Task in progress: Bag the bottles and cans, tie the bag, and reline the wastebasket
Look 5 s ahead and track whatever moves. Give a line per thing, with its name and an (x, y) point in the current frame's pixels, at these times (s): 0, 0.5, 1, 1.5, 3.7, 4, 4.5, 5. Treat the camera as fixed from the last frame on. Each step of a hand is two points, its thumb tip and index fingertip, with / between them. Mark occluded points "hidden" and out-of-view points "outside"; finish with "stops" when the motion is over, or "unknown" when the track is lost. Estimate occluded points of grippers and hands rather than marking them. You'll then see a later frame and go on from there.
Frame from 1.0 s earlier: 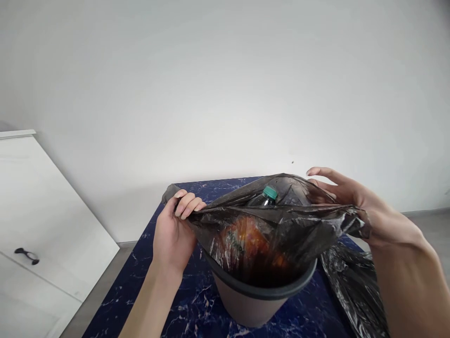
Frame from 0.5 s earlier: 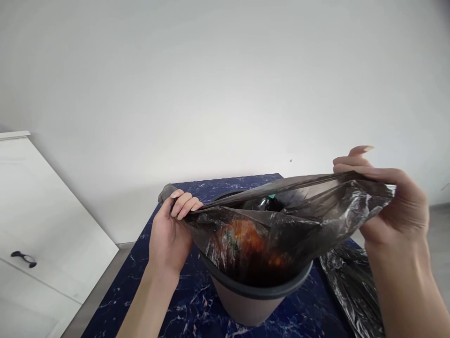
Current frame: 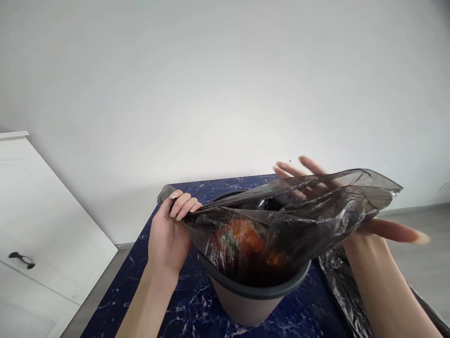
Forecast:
filled black trash bag: (260, 237) (255, 238) (254, 241) (255, 245) (260, 260) (249, 239) (262, 248) (346, 297)
left hand: (178, 194)/(169, 203) (178, 194)/(168, 203) (174, 189)/(171, 204) (222, 223)/(228, 248) (276, 310)/(272, 309) (210, 243)/(217, 299) (241, 256)/(269, 267) (287, 282)/(355, 296)

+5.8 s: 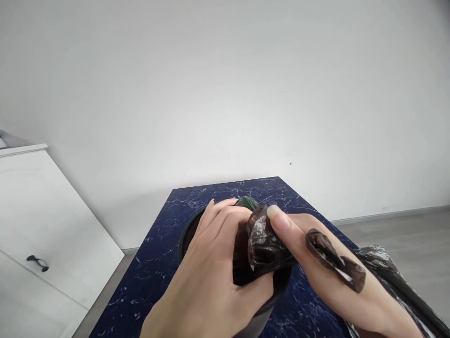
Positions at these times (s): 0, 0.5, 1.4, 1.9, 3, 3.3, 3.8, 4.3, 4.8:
filled black trash bag: (259, 239) (249, 245) (237, 245) (235, 249) (227, 249) (228, 248) (225, 249) (227, 248) (228, 249)
left hand: (267, 263)/(264, 233) (235, 255)/(251, 256) (225, 212)/(244, 214) (235, 217)/(235, 232) (218, 207)/(212, 218) (210, 206)/(205, 216) (218, 206)/(213, 192) (215, 205)/(216, 201) (217, 209)/(216, 209)
right hand: (258, 225)/(280, 266) (270, 274)/(279, 284) (278, 232)/(258, 246) (265, 239)/(254, 250) (272, 251)/(277, 270) (278, 256)/(289, 269) (243, 252)/(266, 269) (264, 251)/(287, 280) (255, 250)/(262, 242)

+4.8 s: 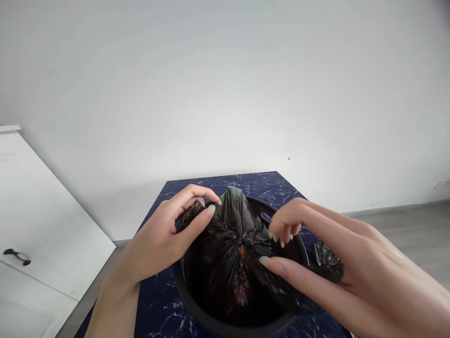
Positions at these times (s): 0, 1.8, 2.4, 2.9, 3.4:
filled black trash bag: (233, 253) hidden hidden (337, 190) (298, 206)
mauve wastebasket with dark rim: (240, 296) (227, 312) (250, 263) (236, 238) (237, 234)
left hand: (219, 206)/(216, 205) outside/(207, 181) outside/(210, 195) (218, 254)/(210, 201) (241, 252)/(242, 226)

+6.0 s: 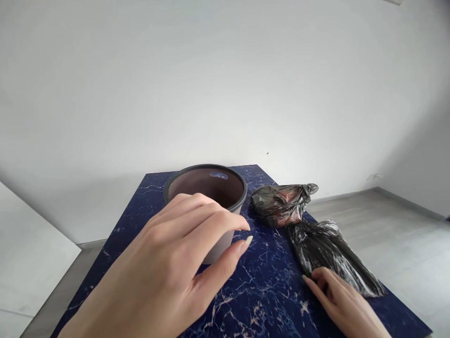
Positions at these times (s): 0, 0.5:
empty black bin liner: (330, 255) (331, 283)
left hand: (237, 241)/(245, 240) (283, 265)/(272, 260)
right hand: (306, 279)/(313, 283) (290, 320)/(300, 337)

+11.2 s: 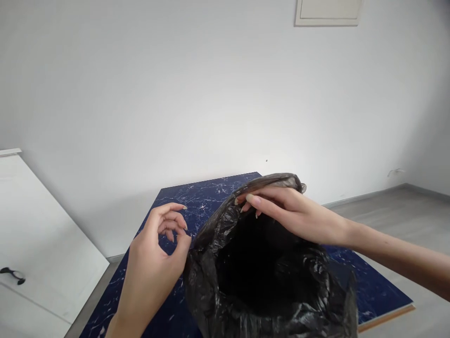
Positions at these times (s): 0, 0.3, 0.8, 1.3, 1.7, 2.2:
empty black bin liner: (271, 263) (270, 258) (266, 263) (272, 269) (264, 269) (257, 265)
left hand: (181, 229)/(182, 212) (187, 236)/(214, 233) (178, 235)/(182, 253) (202, 263)/(210, 259) (214, 303)/(195, 221) (239, 333)/(212, 236)
right hand: (246, 199)/(239, 210) (222, 191)/(225, 207) (225, 180)/(222, 199) unknown

